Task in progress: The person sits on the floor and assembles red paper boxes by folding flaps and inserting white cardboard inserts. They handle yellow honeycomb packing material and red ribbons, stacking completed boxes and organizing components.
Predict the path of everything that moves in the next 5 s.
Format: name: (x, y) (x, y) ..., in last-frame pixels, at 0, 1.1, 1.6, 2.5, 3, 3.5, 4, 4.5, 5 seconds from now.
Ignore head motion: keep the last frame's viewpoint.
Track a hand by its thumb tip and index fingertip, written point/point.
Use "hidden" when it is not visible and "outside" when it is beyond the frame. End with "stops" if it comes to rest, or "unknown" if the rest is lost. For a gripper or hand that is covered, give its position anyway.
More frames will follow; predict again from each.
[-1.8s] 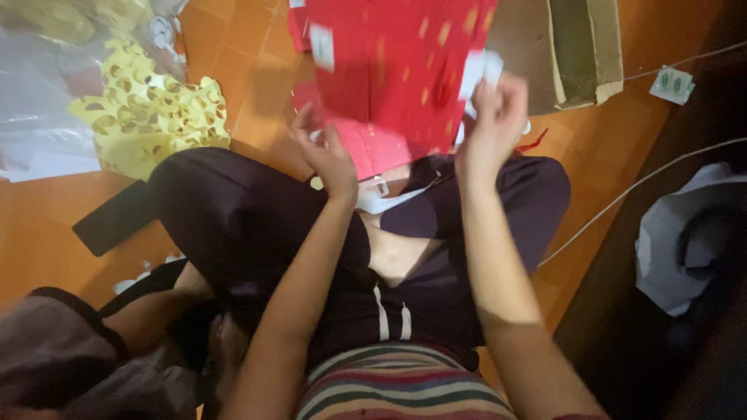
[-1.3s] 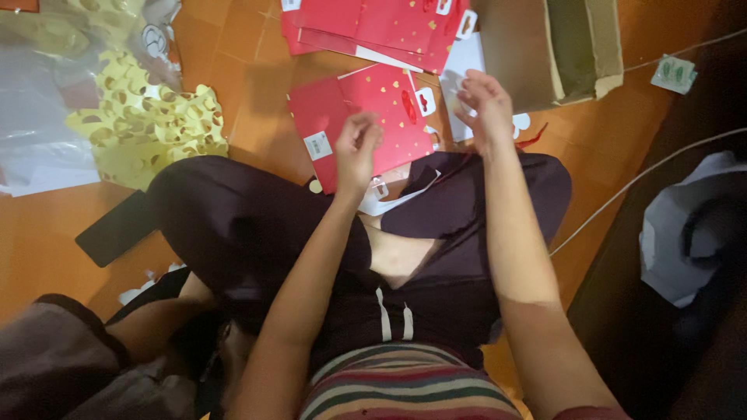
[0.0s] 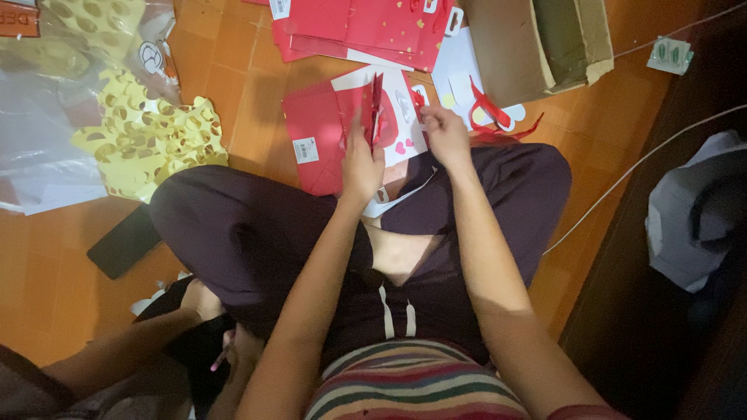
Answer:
red gift bag with gold hearts: (338, 131) (366, 24) stops
white backing strip of hang tabs: (389, 201) (385, 197) (379, 127) (361, 120) (358, 106) (385, 113) (375, 121) (378, 126) (370, 121)
white hang tab: hidden hidden hidden hidden hidden hidden hidden (397, 116) (387, 133)
left hand: (378, 148)/(358, 110) (400, 160)/(401, 156) (371, 129)/(369, 116) (353, 110)/(359, 112) (369, 122)/(355, 108) (377, 148)/(384, 123) (350, 109)/(338, 101) (364, 117)/(360, 104) (365, 124)/(353, 108)
right hand: (428, 118)/(424, 110) (420, 131)/(420, 131) (443, 99)/(419, 106) (394, 126)/(388, 123) (396, 119)/(387, 115) (383, 138)/(380, 118) (402, 115)/(402, 111) (396, 120)/(394, 118) (397, 134)/(395, 131)

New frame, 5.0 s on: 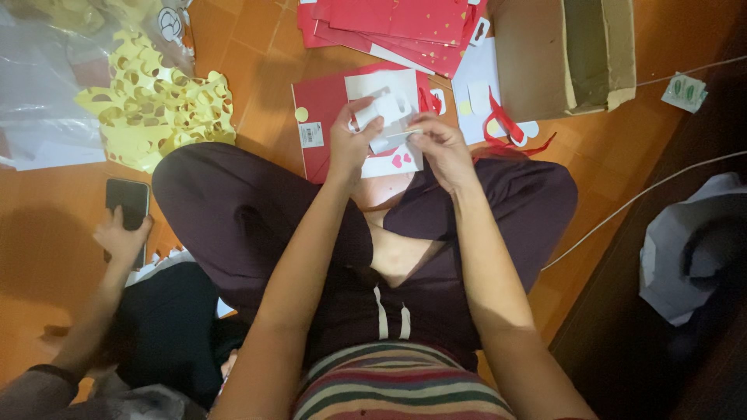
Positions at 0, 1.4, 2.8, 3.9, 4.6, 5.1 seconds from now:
red and white gift bag with pink picture: (348, 117) (355, 122) (364, 109) (356, 128) (354, 122) (356, 131)
white backing strip of hang tabs: (385, 119) (391, 187) stops
white hang tab: (403, 133) (456, 112) (418, 124) stops
left hand: (380, 122)/(370, 104) (404, 144)/(392, 128) (404, 145)/(392, 126) (404, 147)/(394, 128) (403, 145)/(392, 125) (413, 154)/(402, 120)
right hand: (413, 136)/(411, 132) (467, 102)/(458, 104) (422, 118)/(431, 123) (423, 120)/(430, 126) (420, 118)/(435, 118) (417, 122)/(427, 122)

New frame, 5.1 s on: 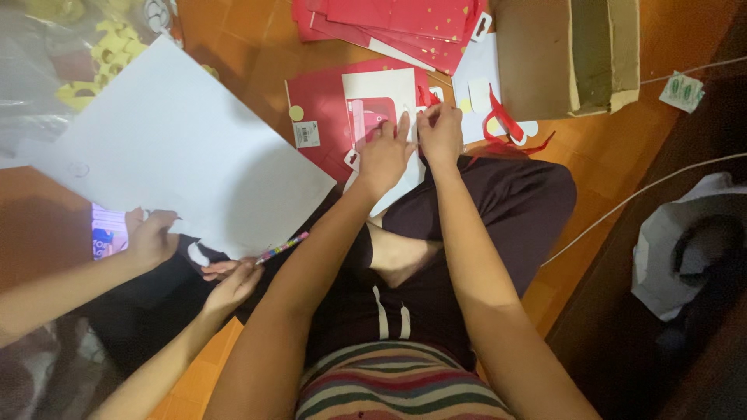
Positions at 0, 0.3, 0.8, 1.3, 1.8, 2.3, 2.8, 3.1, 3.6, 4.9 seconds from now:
red and white gift bag with pink picture: (355, 123) (355, 123) (376, 122) (393, 87) (434, 23) stops
white backing strip of hang tabs: (399, 187) (399, 187) (399, 187) (399, 187) (399, 187) (399, 187) (399, 187) (443, 162) (459, 182) (412, 149)
left hand: (415, 148)/(405, 112) (410, 150)/(404, 112) (292, 161)/(284, 137) (404, 125)/(407, 117) (370, 126)/(371, 118) (263, 147)/(259, 136) (406, 154)/(407, 133) (420, 158)/(421, 124) (419, 193)/(425, 193) (383, 174)/(386, 158)
right hand: (420, 115)/(431, 115) (413, 117)/(425, 119) (416, 120)/(434, 117) (448, 101)/(455, 102) (464, 59)/(474, 46) (495, 121)/(500, 110) (445, 147)/(462, 144) (462, 137)/(461, 135) (487, 114)/(472, 116) (443, 120)/(450, 107)

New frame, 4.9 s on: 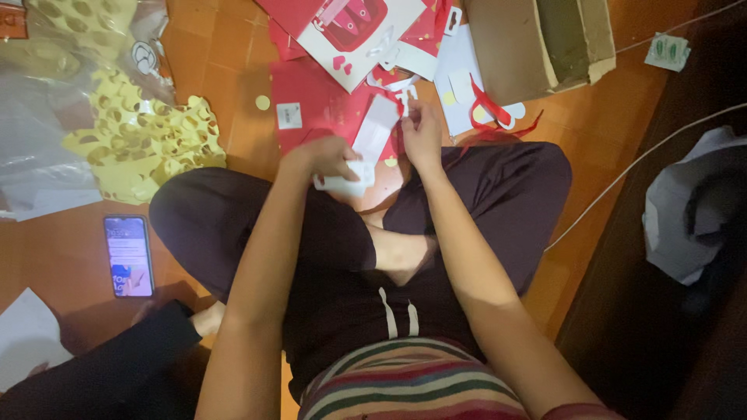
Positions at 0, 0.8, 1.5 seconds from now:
white backing strip of hang tabs: (364, 152) (367, 194) (368, 217)
red gift bag with gold hearts: (330, 112) (319, 137) (305, 130)
left hand: (352, 180)/(355, 165) (347, 209)/(349, 195) (350, 213)/(349, 193)
right hand: (406, 118)/(411, 104) (377, 139)/(382, 132) (348, 164)/(349, 156)

